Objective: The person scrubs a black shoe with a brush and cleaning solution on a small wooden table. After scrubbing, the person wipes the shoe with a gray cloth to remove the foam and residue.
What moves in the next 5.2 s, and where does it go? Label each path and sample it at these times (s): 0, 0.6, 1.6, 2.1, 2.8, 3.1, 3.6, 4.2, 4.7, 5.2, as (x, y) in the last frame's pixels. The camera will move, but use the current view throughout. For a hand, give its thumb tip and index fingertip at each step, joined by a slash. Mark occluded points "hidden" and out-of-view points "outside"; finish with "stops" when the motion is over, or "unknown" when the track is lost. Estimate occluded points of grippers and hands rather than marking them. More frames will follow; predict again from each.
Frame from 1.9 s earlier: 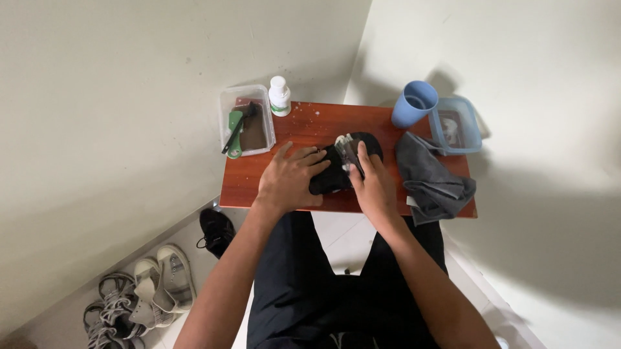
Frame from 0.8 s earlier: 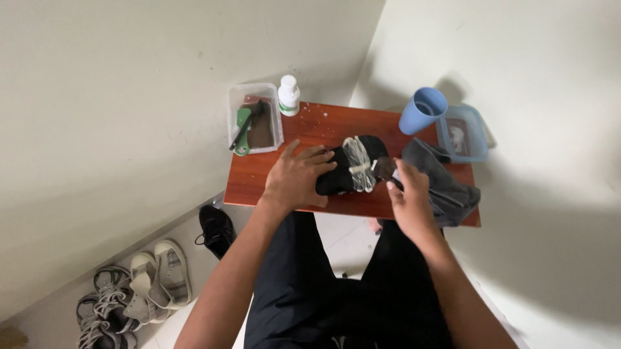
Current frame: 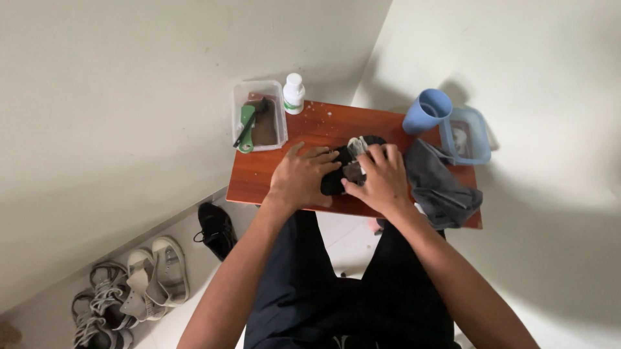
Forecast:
brown scrubbing brush: (357, 172) (386, 162) (368, 167) (369, 166) (366, 167) (350, 173) (386, 145) (372, 186) (365, 173) (355, 141)
right hand: (341, 180)/(363, 163) (373, 173)/(394, 159) (359, 177)/(377, 163) (358, 178)/(376, 163) (356, 177)/(374, 163) (334, 184)/(356, 168) (376, 146)/(391, 132) (370, 200)/(375, 174) (365, 188)/(372, 163) (353, 152)/(362, 129)

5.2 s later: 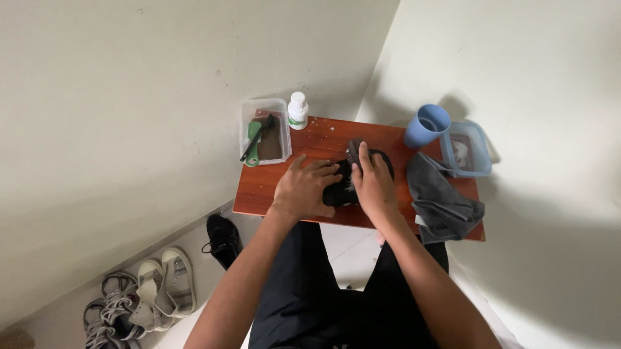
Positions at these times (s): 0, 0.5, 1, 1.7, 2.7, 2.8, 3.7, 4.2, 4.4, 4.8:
brown scrubbing brush: (356, 155) (369, 188) (374, 184) (371, 172) (373, 196) (376, 184) (373, 162) (374, 195) (378, 178) (368, 172)
right hand: (355, 166)/(363, 144) (368, 200)/(375, 177) (373, 195)/(382, 172) (373, 187)/(380, 164) (373, 210)/(381, 185) (375, 198)/(383, 174) (374, 168)/(381, 146) (372, 210)/(380, 184) (377, 188)/(386, 166) (369, 186)/(378, 163)

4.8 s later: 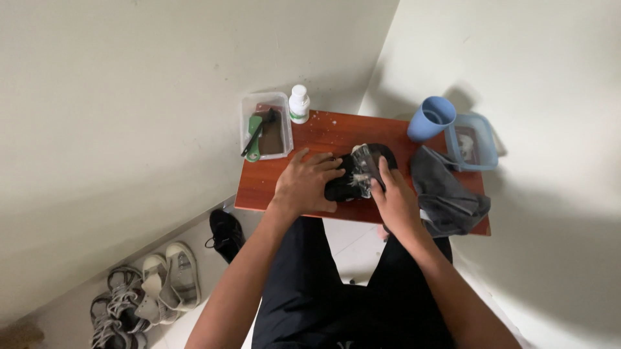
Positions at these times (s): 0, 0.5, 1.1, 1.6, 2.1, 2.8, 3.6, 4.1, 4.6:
brown scrubbing brush: (371, 168) (364, 155) (362, 167) (371, 196) (361, 168) (365, 164) (370, 165) (375, 166) (370, 176)
right hand: (372, 182)/(381, 159) (364, 164)/(371, 140) (363, 180)/(371, 156) (371, 212)/(379, 186) (361, 179)/(368, 155) (367, 176)/(375, 152) (369, 175)/(377, 153) (374, 172)/(383, 151) (372, 186)/(379, 164)

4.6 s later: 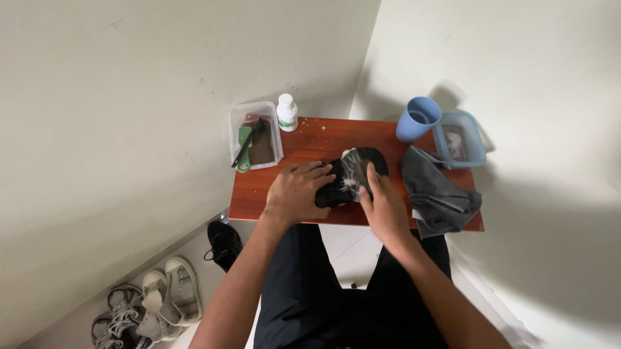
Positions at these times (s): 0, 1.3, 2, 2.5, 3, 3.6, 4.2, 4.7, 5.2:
brown scrubbing brush: (361, 177) (356, 175) (360, 187) (351, 147) (373, 192) (382, 175) (363, 203) (353, 171) (374, 161)
right hand: (364, 187)/(370, 164) (355, 193)/(361, 168) (360, 197)/(368, 171) (352, 156)/(360, 134) (380, 203)/(378, 181) (380, 189)/(384, 164) (364, 217)/(371, 188) (354, 181)/(362, 156) (370, 165)/(376, 142)

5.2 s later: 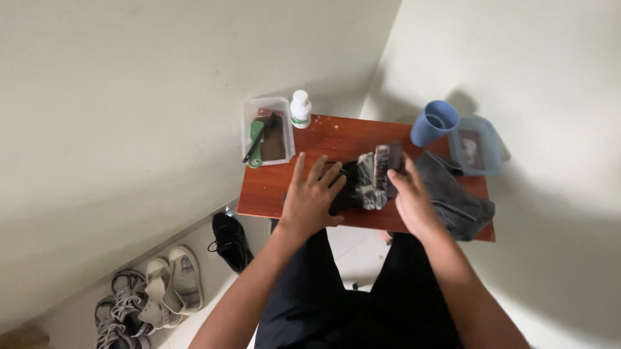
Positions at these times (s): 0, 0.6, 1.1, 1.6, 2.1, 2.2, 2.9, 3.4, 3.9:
brown scrubbing brush: (388, 167) (360, 142) (348, 142) (303, 158) (267, 187) stops
left hand: (340, 220)/(344, 180) (346, 218)/(341, 185) (344, 207)/(340, 178) (312, 199)/(295, 180) (272, 221)/(270, 215) (271, 220)/(268, 215) (294, 204)/(286, 194) (346, 181)/(341, 164) (325, 176)/(316, 160)
right hand: (383, 171)/(390, 147) (357, 154)/(372, 126) (353, 150)/(363, 134) (314, 168)/(314, 150) (278, 195)/(276, 180) (281, 196)/(279, 179) (296, 176)/(295, 164) (363, 162)/(363, 146) (335, 162)/(333, 147)

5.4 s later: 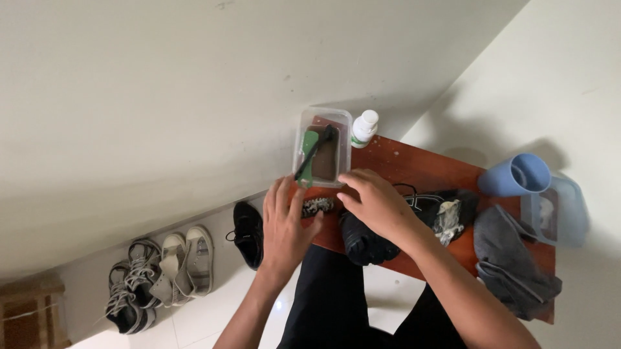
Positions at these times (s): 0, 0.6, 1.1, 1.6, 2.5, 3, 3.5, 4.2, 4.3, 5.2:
gray cloth: (511, 262) (511, 262) (506, 252) (515, 253) (494, 227) (478, 228) (481, 237) (478, 235) (475, 233) (471, 237)
left hand: (318, 210)/(305, 186) (466, 280)/(467, 262) (505, 284)/(521, 265) (495, 283)/(509, 263) (409, 251)/(420, 206) (404, 247)/(412, 204) (403, 245)/(412, 206) (400, 255)/(409, 200) (396, 252)/(404, 201) (396, 250)/(403, 203)
right hand: (342, 194)/(338, 175) (519, 266)/(537, 251) (503, 273)/(535, 256) (520, 271)/(521, 257) (428, 205)/(446, 180) (420, 218)/(421, 197) (419, 216)/(420, 192) (436, 226)/(449, 206) (418, 228)/(426, 204) (423, 252)/(426, 235)

